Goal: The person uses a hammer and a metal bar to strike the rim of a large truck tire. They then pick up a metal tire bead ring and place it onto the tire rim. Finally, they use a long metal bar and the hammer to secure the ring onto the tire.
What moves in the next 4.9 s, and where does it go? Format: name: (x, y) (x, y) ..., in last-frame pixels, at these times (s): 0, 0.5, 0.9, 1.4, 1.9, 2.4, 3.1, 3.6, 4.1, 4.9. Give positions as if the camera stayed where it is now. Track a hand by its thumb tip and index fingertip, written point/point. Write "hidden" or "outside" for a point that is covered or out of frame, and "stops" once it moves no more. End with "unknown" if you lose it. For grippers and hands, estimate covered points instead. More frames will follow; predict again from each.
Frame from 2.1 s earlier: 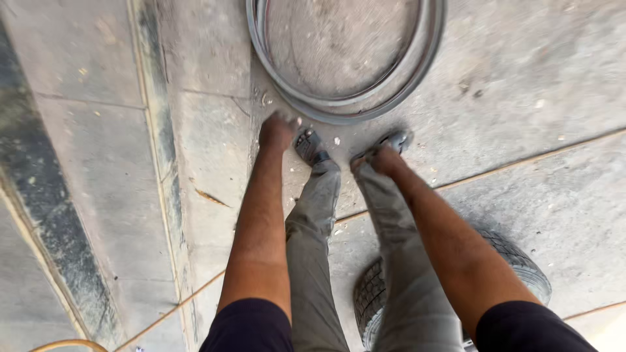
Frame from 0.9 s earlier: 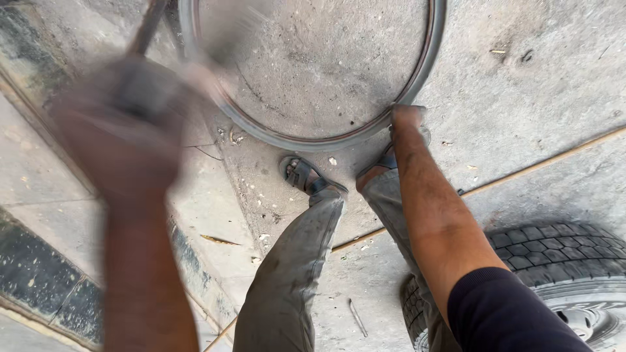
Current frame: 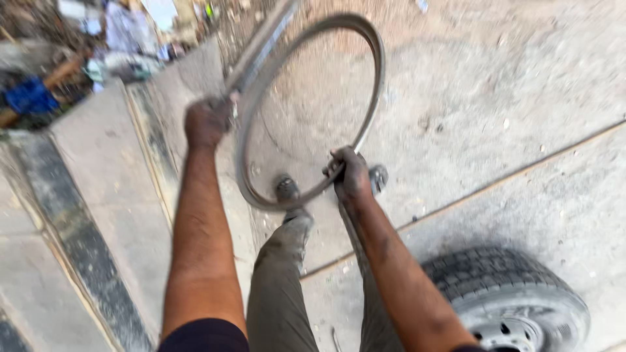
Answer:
split metal lock ring: (259, 51) (244, 37) (253, 122) (464, 255) outside outside outside outside outside outside
solid metal bead ring: (311, 110) (402, 191) outside outside outside outside outside outside outside outside
left hand: (240, 97)/(231, 117) (221, 49)/(217, 86) (250, 83)/(257, 126) (509, 286)/(473, 290) outside outside outside outside outside outside
right hand: (339, 150)/(339, 157) (415, 219)/(413, 225) (440, 317)/(441, 323) outside outside outside outside unknown

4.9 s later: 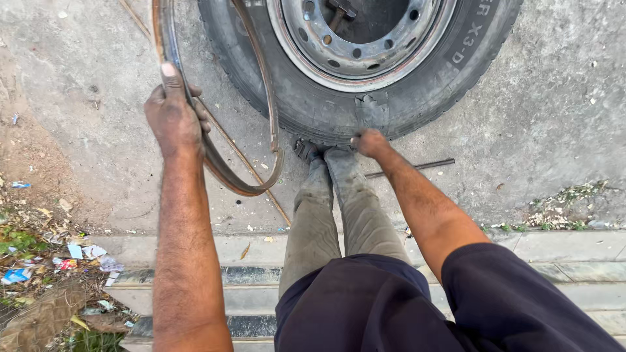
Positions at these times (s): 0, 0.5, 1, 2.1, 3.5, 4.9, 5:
split metal lock ring: (220, 83) (261, 94) (368, 57) (385, 24) (411, 18) outside outside
wooden-handled hammer: (338, 16) (338, 16) (338, 16) hidden hidden hidden outside
left hand: (169, 70)/(193, 91) (204, 28)/(226, 46) (350, 102)/(332, 122) (405, 107)/(396, 110) (406, 59)/(397, 72) (342, 34)/(326, 63) (344, 33)/(328, 62)
right hand: (351, 141)/(355, 136) (297, 192)/(303, 148) (432, 104)/(430, 107) (485, 48)/(483, 46) outside unknown

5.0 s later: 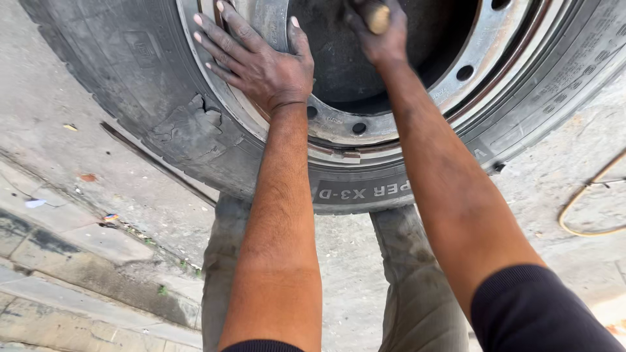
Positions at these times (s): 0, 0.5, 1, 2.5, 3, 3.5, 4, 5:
wooden-handled hammer: (372, 14) (431, 184) (350, 237) (404, 208) (403, 192) (399, 184) (404, 194) (411, 177)
long metal pry bar: (499, 167) (499, 167) (499, 167) (508, 294) (462, 318) (433, 189) (471, 249) (442, 187)
left hand: (288, 25)/(215, 13) (307, 52)/(217, 34) (364, 221)/(361, 220) (410, 233)/(390, 225) (412, 210)/(401, 206) (406, 209)/(401, 204) (415, 219)/(414, 217) (419, 198)/(422, 197)
right hand: (346, 16)/(366, 5) (407, 207)/(425, 198) (433, 248)/(458, 216) (508, 341)/(515, 341) (473, 336)/(472, 348) (464, 247)/(474, 240) (492, 316)/(495, 307) (484, 248)/(487, 233)

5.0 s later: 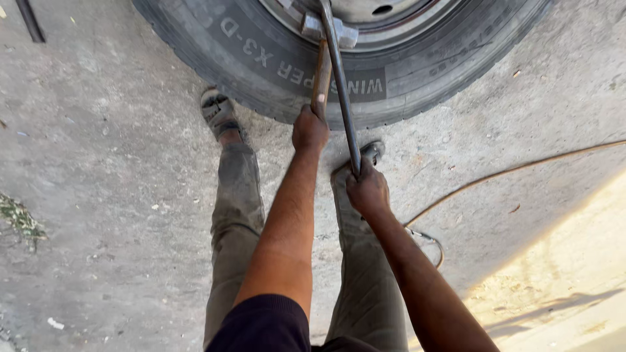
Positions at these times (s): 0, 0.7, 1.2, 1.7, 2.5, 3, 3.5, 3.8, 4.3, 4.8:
wooden-handled hammer: (322, 70) (317, 85) (331, 101) (371, 87) (467, 27) (477, 13) (476, 41) (477, 23) (512, 15) outside
long metal pry bar: (342, 93) (334, 104) (360, 132) (511, 149) (588, 64) (588, 9) (520, 33) (496, 20) outside outside
left hand: (320, 91)/(317, 110) (314, 105)/(298, 124) (337, 143)/(318, 128) (381, 116)/(365, 113) (491, 60)/(463, 65) (493, 35)/(483, 41) (489, 43)/(490, 59) (505, 29)/(504, 46) (545, 11)/(534, 38) outside/(542, 16)
right hand: (351, 170)/(358, 158) (331, 164)/(338, 157) (380, 214)/(386, 217) (501, 228)/(499, 229) outside outside (595, 66)/(590, 55) (573, 59)/(568, 49) outside outside

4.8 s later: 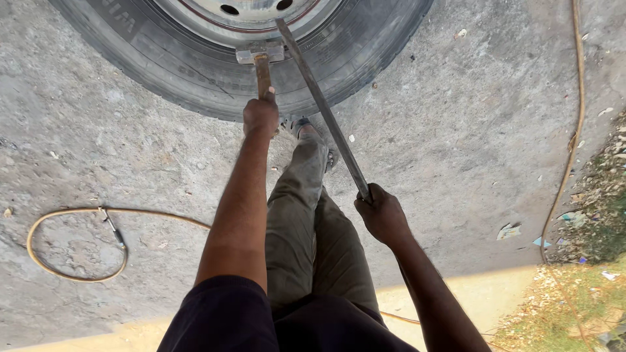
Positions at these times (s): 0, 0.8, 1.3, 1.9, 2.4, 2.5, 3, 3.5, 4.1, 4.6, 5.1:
wooden-handled hammer: (263, 80) (316, 50) (317, 55) (321, 53) (382, 1) (381, 3) outside outside outside outside outside
long metal pry bar: (325, 112) (333, 57) (341, 66) (347, 67) (440, 21) (444, 12) outside outside outside outside outside
left hand: (272, 92)/(265, 111) (326, 67)/(336, 84) (349, 69)/(328, 91) (349, 70)/(337, 84) (407, 3)/(399, 26) (407, 1)/(403, 21) outside outside/(407, 16) outside/(407, 16) outside/(408, 12) outside/(406, 23)
right hand: (358, 202)/(365, 202) (378, 118)/(383, 110) (384, 123)/(386, 114) (393, 130)/(396, 124) (504, 94)/(513, 84) (511, 73)/(523, 63) (503, 4)/outside (492, 23)/(500, 15) (485, 45)/(488, 38) (490, 44)/(491, 39) (504, 33)/(505, 26)

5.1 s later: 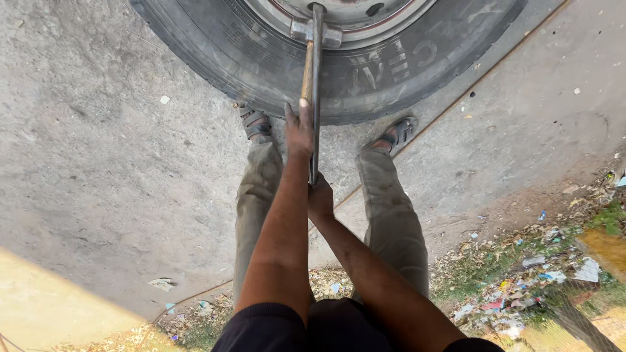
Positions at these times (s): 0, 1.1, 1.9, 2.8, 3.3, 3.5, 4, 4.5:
wooden-handled hammer: (308, 76) (384, 59) (392, 79) (376, 79) (388, 72) (388, 75) stops
long metal pry bar: (316, 106) (458, 94) (416, 103) (388, 100) (398, 93) stops
left hand: (315, 107)/(286, 104) (391, 78)/(384, 88) (438, 120)/(420, 130) (415, 120)/(406, 134) (422, 112)/(386, 118) (419, 109)/(384, 113) (419, 115)/(385, 120) (415, 110)/(384, 115)
right hand: (300, 182)/(305, 180) (478, 159)/(475, 152) (436, 169)/(441, 155) (412, 171)/(405, 171) (410, 161)/(404, 161) (410, 158)/(404, 159) (409, 165)/(405, 166) (408, 160)/(405, 162)

